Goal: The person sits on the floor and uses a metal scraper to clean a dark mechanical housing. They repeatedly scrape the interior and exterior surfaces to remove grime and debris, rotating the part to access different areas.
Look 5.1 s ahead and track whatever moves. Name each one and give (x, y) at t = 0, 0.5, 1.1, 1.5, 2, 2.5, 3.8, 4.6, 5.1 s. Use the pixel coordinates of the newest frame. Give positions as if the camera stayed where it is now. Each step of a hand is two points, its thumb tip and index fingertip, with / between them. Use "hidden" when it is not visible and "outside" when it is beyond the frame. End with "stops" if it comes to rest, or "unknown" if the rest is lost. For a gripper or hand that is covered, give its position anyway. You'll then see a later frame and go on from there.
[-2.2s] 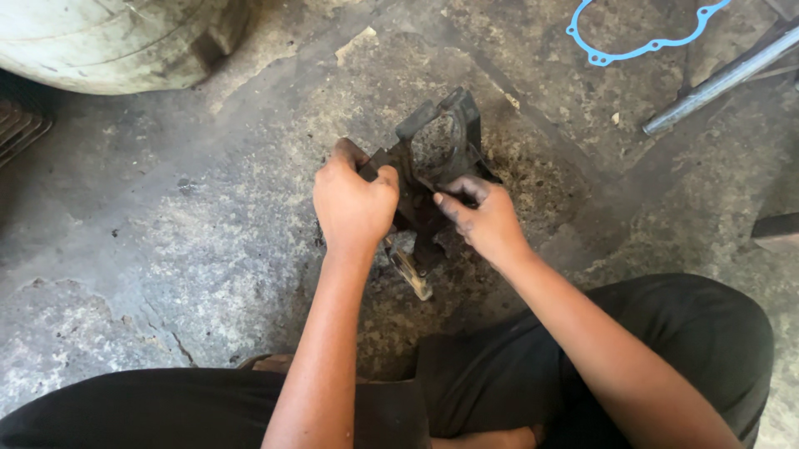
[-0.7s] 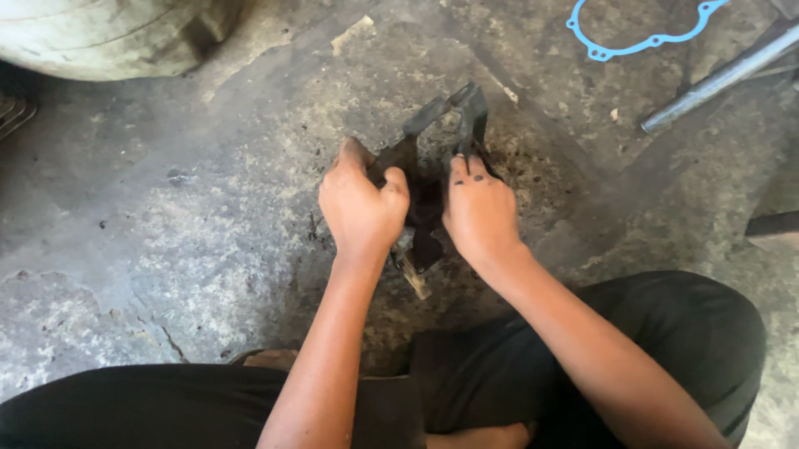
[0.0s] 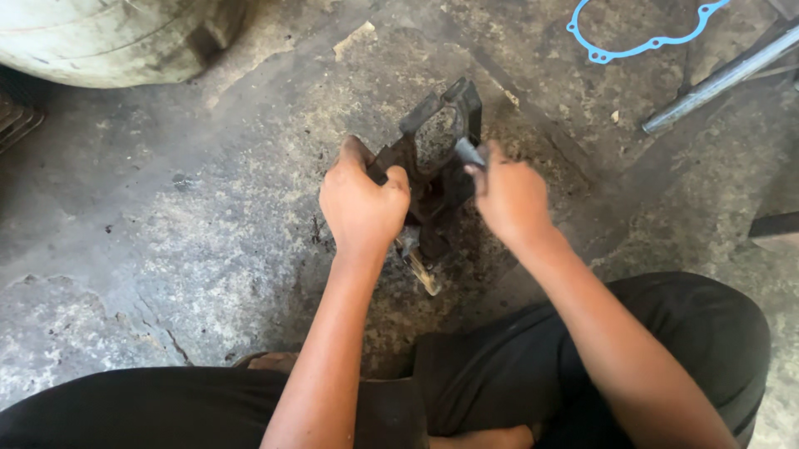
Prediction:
dark grimy mechanical housing: (428, 185) (423, 184) (427, 182) (436, 179) (436, 177) (436, 182) (448, 150) (430, 177) (398, 169)
flat metal scraper: (476, 157) (444, 176) (487, 130) (468, 147) (509, 112) (450, 170) (522, 204) (485, 174) (489, 167)
left hand: (388, 170)/(369, 168) (386, 169)/(365, 162) (389, 173)/(367, 169) (401, 168)/(374, 151) (397, 172)/(374, 167) (401, 169)/(376, 159) (371, 155)/(363, 143) (379, 147)/(390, 157) (383, 137)/(361, 140)
right hand: (476, 168)/(491, 145) (432, 176)/(443, 184) (496, 127)/(501, 144) (467, 150)/(472, 162) (516, 116)/(516, 145) (452, 165)/(461, 163) (509, 145)/(502, 160) (463, 179)/(472, 168) (494, 181)/(498, 160)

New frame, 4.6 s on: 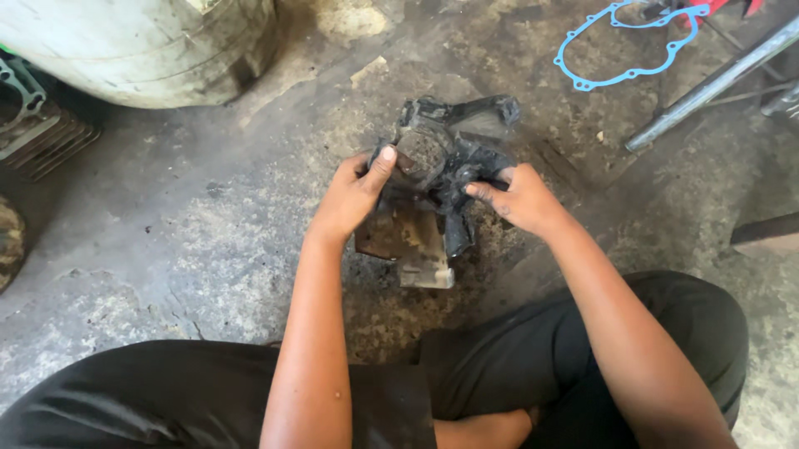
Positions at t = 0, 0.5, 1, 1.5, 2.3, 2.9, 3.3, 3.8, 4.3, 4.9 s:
dark grimy mechanical housing: (439, 185) (411, 174) (396, 217) (396, 221) (395, 217) (396, 218) (416, 232) (447, 232) (420, 231) (397, 251)
flat metal scraper: (489, 185) (493, 180) (468, 168) (446, 162) (440, 193) (441, 193) (466, 194) (509, 206) (472, 178) (457, 183)
left hand: (395, 154)/(405, 166) (399, 146)/(380, 151) (397, 169)/(373, 177) (399, 170)/(376, 176) (402, 168)/(379, 175) (404, 168)/(380, 175) (425, 182)/(402, 189) (460, 179)/(435, 185) (425, 166)/(394, 176) (407, 183)/(390, 188)
right hand: (469, 189)/(477, 181) (498, 192)/(501, 175) (481, 180)/(478, 165) (468, 181)/(454, 169) (453, 199)/(443, 194) (456, 197)/(447, 189) (478, 206)/(473, 196) (520, 217)/(520, 198) (478, 195)/(491, 180) (461, 197)/(466, 172)

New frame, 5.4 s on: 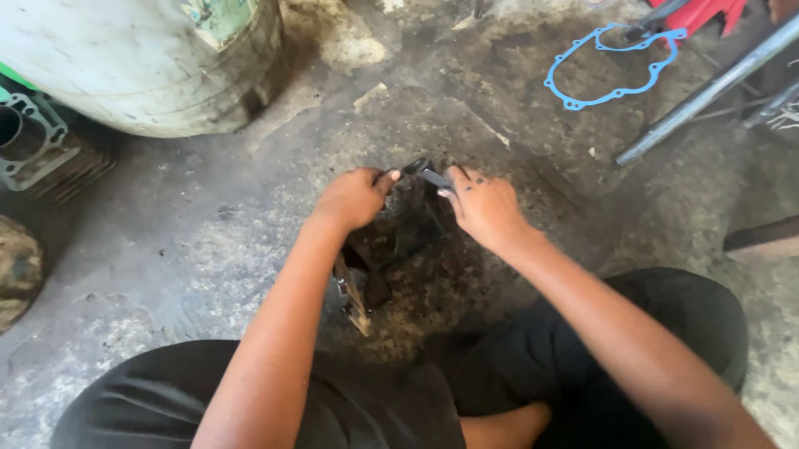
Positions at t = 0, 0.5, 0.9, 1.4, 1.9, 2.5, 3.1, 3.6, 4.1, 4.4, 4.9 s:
flat metal scraper: (441, 182) (443, 184) (438, 204) (456, 167) (440, 197) (441, 190) (433, 195) (442, 187) (451, 178) (472, 170) (450, 231)
right hand: (450, 194)/(454, 173) (450, 192)/(451, 185) (443, 205)/(444, 198) (455, 178)/(458, 177) (457, 196)/(450, 191) (460, 188)/(449, 181) (448, 194)/(441, 194) (471, 170)/(456, 168) (468, 187)/(459, 182) (485, 187)/(473, 162) (448, 242)/(454, 230)

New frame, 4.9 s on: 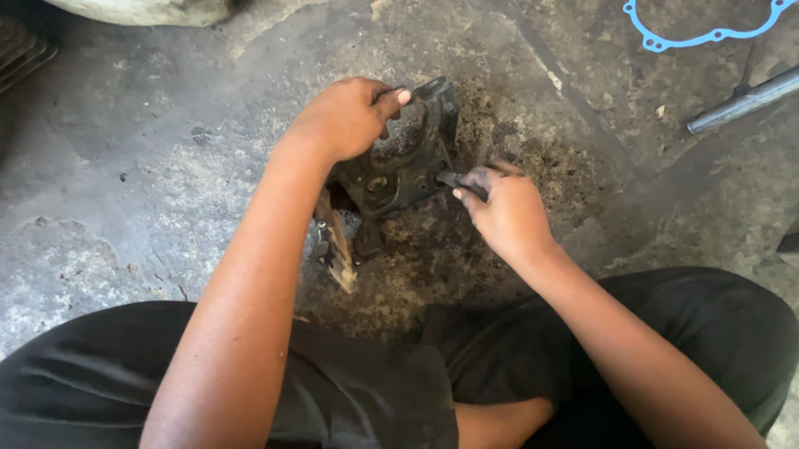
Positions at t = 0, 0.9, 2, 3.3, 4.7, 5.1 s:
dark grimy mechanical housing: (383, 180) (411, 200) (413, 179) (435, 188) stops
flat metal scraper: (459, 183) (466, 180) (509, 153) (472, 162) (509, 144) (534, 137)
left hand: (405, 94)/(389, 107) (408, 123)/(388, 144) (379, 104)/(370, 134) (408, 115)/(389, 138) stops
right hand: (457, 196)/(464, 182) (458, 180)/(465, 181) (500, 157)/(518, 143) (465, 159)/(472, 157) (499, 142)/(526, 133) (522, 135)/(539, 121)

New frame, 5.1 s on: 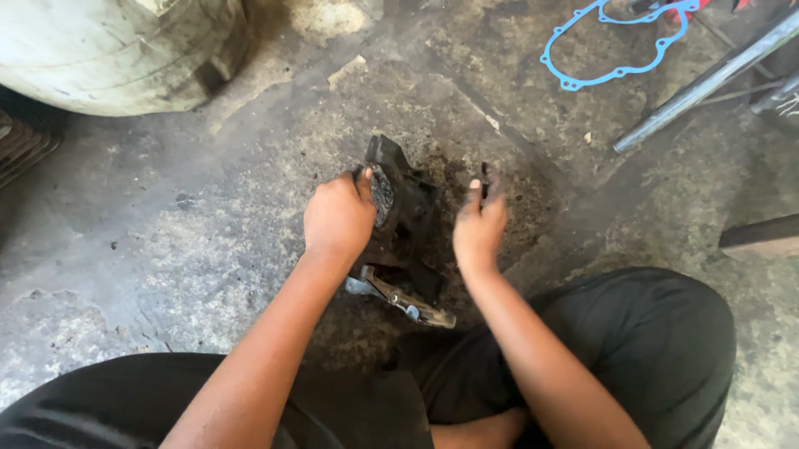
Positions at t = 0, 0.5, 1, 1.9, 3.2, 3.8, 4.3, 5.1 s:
dark grimy mechanical housing: (399, 234) (401, 233) (402, 233) (393, 229) (341, 221) stops
flat metal scraper: (484, 182) (460, 197) (445, 201) (457, 220) hidden (377, 231) hidden hidden
left hand: (366, 172)/(355, 192) (365, 173)/(354, 192) (368, 173)/(358, 194) (356, 167)/(343, 186) (339, 155)/(325, 167) (345, 154)/(329, 168) stops
right hand: (473, 181)/(487, 167) (455, 205)/(483, 168) (434, 206)/(437, 207) (471, 196)/(481, 159) (372, 246)/(370, 228) (366, 227)/(366, 234) (367, 255)/(368, 247) (379, 254)/(380, 235)

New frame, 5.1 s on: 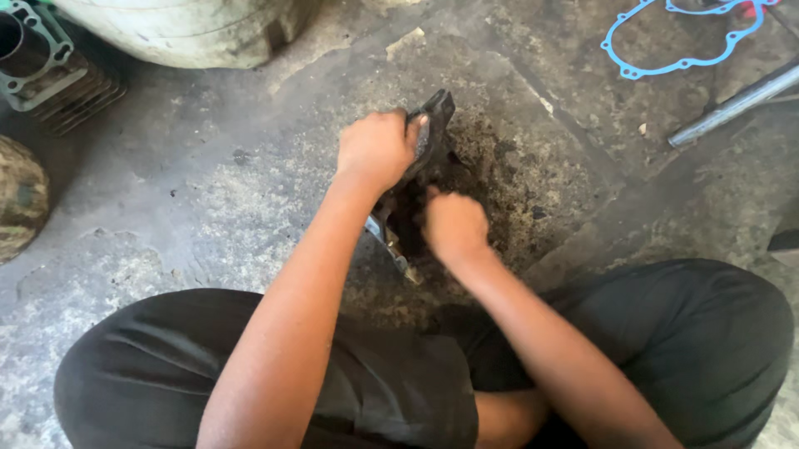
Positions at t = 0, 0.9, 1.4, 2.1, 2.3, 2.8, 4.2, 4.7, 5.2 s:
dark grimy mechanical housing: (411, 185) (408, 183) (413, 178) (409, 185) (411, 151) (412, 164) (426, 136) (433, 150) (433, 152)
flat metal scraper: hidden hidden hidden (459, 182) (489, 158) (533, 138) (443, 193) (437, 193) hidden
left hand: (421, 122)/(400, 136) (420, 117)/(402, 131) (425, 119)/(407, 131) (411, 114)/(394, 130) (427, 89)/(397, 105) (418, 123)/(416, 123) (392, 107)/(367, 107) (415, 137)/(393, 134) (413, 138)/(393, 136)
right hand: (430, 225)/(432, 207) (429, 220)/(427, 214) (422, 216)/(420, 207) (445, 180)/(458, 198) (483, 151)/(499, 180) (532, 115)/(531, 151) (448, 232)/(446, 221) (447, 227)/(445, 215) (437, 219)/(436, 207)

